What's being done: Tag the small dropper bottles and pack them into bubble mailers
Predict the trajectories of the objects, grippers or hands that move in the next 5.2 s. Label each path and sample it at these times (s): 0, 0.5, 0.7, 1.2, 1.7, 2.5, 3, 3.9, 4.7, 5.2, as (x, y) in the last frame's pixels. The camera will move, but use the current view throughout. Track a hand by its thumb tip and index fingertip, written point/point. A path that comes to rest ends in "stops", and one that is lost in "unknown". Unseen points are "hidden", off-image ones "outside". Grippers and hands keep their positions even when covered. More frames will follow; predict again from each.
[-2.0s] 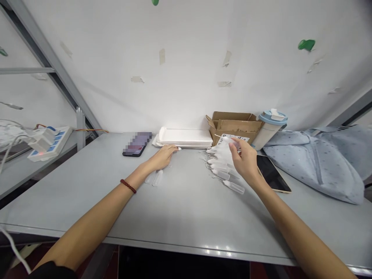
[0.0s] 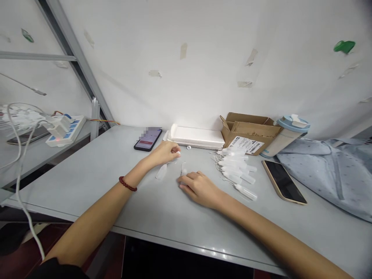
small translucent dropper bottle: (184, 171) (199, 170) (199, 169) (194, 172) (200, 172) (200, 170) (201, 170) (202, 169) stops
white needle-tip cap with tether: (178, 153) (190, 161) (191, 163) (193, 165) (193, 166) (194, 167) (196, 167) (197, 168) stops
left hand: (180, 154)/(180, 154) (193, 162)/(192, 165) (192, 165)/(195, 166) (193, 168)/(200, 167) (192, 168)/(197, 170) (197, 164)/(196, 169) (199, 165)/(192, 176) (202, 171)/(198, 173) (204, 167)/(196, 177) (204, 164)/(199, 175)
right hand: (183, 186)/(180, 185) (196, 181)/(192, 179) (197, 181)/(193, 179) (194, 190)/(191, 187) (202, 178)/(201, 177) (204, 170)/(199, 169) (206, 169)/(202, 168) (204, 167)/(204, 172) (206, 167)/(204, 174) (207, 166)/(204, 169)

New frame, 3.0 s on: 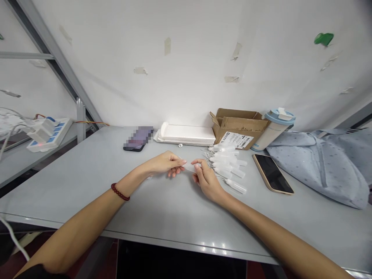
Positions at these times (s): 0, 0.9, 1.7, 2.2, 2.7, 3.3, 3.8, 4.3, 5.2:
small translucent dropper bottle: (192, 167) (193, 166) (193, 165) (194, 164) (194, 167) (193, 166) (194, 166) (211, 153) (221, 153)
white needle-tip cap with tether: (185, 165) (186, 165) (188, 164) (189, 163) (188, 166) (187, 165) (188, 165) (205, 150) hidden
left hand: (188, 162)/(182, 174) (191, 168)/(188, 170) (192, 164)/(186, 174) (192, 161)/(189, 173) (192, 168)/(183, 176) (191, 160)/(185, 174) (192, 165)/(185, 174) (181, 151)/(183, 145) (178, 156)/(178, 158)
right hand: (195, 166)/(192, 166) (194, 164)/(194, 170) (195, 164)/(194, 171) (196, 163)/(194, 166) (196, 163)/(198, 174) (195, 163)/(196, 173) (196, 162)/(200, 175) (208, 152)/(207, 154) (216, 152)/(213, 148)

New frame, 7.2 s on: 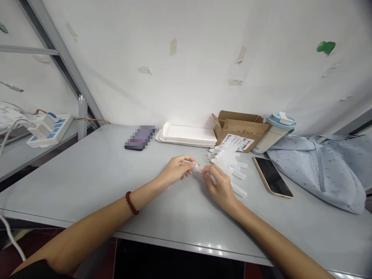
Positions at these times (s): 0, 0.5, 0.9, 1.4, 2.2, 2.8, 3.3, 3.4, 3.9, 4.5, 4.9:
small translucent dropper bottle: (201, 170) (203, 169) (203, 173) (204, 173) (205, 173) (206, 171) (205, 173) (204, 175) (205, 173) (204, 177) (206, 171)
white needle-tip cap with tether: (195, 166) (196, 167) (196, 171) (198, 172) (198, 172) (199, 170) (199, 172) (199, 174) (200, 172) (199, 177) (200, 169)
left hand: (198, 163)/(196, 165) (200, 164)/(196, 173) (200, 172)/(196, 172) (201, 167)/(196, 181) (202, 168)/(199, 182) (201, 164)/(200, 181) (202, 172)/(198, 184) (202, 174)/(198, 184) (202, 169)/(197, 184) (200, 177)/(194, 188) (197, 165)/(196, 174)
right hand: (207, 173)/(202, 176) (207, 173)/(207, 174) (205, 176)/(203, 171) (206, 175)/(203, 170) (206, 175)/(203, 171) (208, 172)/(204, 172) (209, 171)/(204, 175) (209, 170)/(204, 176) (208, 174)/(202, 171) (206, 172)/(212, 186) (209, 168)/(206, 176)

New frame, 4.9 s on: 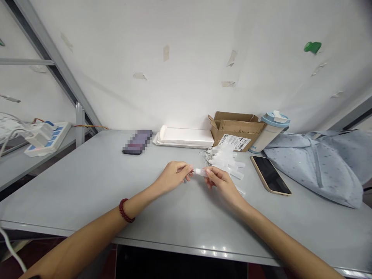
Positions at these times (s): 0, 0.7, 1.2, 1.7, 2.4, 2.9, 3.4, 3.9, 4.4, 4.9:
small translucent dropper bottle: (203, 172) (209, 168) (207, 168) (206, 169) (206, 170) (205, 173) (205, 173) (205, 171) (187, 157) (176, 150)
white needle-tip cap with tether: (197, 170) (202, 166) (201, 167) (201, 168) (201, 169) (199, 172) (199, 172) (199, 170) (182, 155) (171, 148)
left hand: (194, 166)/(194, 176) (191, 161)/(192, 165) (194, 166)/(196, 173) (194, 165)/(196, 171) (194, 168)/(196, 175) (194, 172)/(193, 182) (194, 173)/(193, 181) (194, 169)/(193, 174) (180, 155)/(178, 162) (167, 148)/(167, 150)
right hand: (206, 169)/(204, 177) (210, 166)/(206, 167) (209, 167)/(205, 167) (209, 167)/(205, 168) (208, 167)/(205, 171) (206, 171)/(202, 175) (206, 170)/(201, 175) (207, 170)/(202, 171) (213, 165)/(212, 161) (216, 167)/(213, 162)

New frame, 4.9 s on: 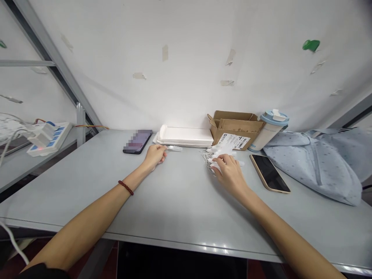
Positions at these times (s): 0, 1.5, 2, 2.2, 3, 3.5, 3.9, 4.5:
small translucent dropper bottle: (218, 165) (209, 167) (207, 169) (207, 170) (207, 170) (204, 173) (204, 176) (204, 177)
left hand: (167, 147)/(167, 149) (192, 168)/(192, 173) (191, 163)/(192, 169) (192, 166)/(190, 174) (193, 167)/(191, 175) (194, 170)/(191, 178) (194, 174)/(192, 182) (195, 176)/(192, 184)
right hand: (215, 165)/(213, 161) (207, 167)/(206, 164) (206, 171)/(205, 166) (206, 171)/(204, 166) (205, 171)/(204, 167) (205, 176)/(200, 171) (205, 177)/(199, 174) (204, 179)/(199, 175)

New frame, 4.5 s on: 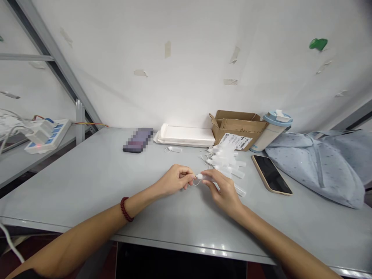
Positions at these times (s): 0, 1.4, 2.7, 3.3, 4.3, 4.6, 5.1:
small translucent dropper bottle: (206, 177) (205, 177) (175, 152) stops
small translucent dropper bottle: hidden hidden (213, 163) (213, 164) (205, 172) (207, 170) (203, 175)
left hand: (196, 176)/(194, 185) (197, 175)/(194, 182) (167, 150)/(165, 152) (171, 151)/(170, 148) (192, 168)/(193, 167) (193, 169)/(194, 168) (194, 174)/(193, 178)
right hand: (206, 179)/(201, 176) (205, 179)/(200, 174) (215, 167)/(211, 164) (213, 168)/(211, 164) (206, 174)/(200, 169) (209, 172)/(202, 168) (205, 176)/(198, 173)

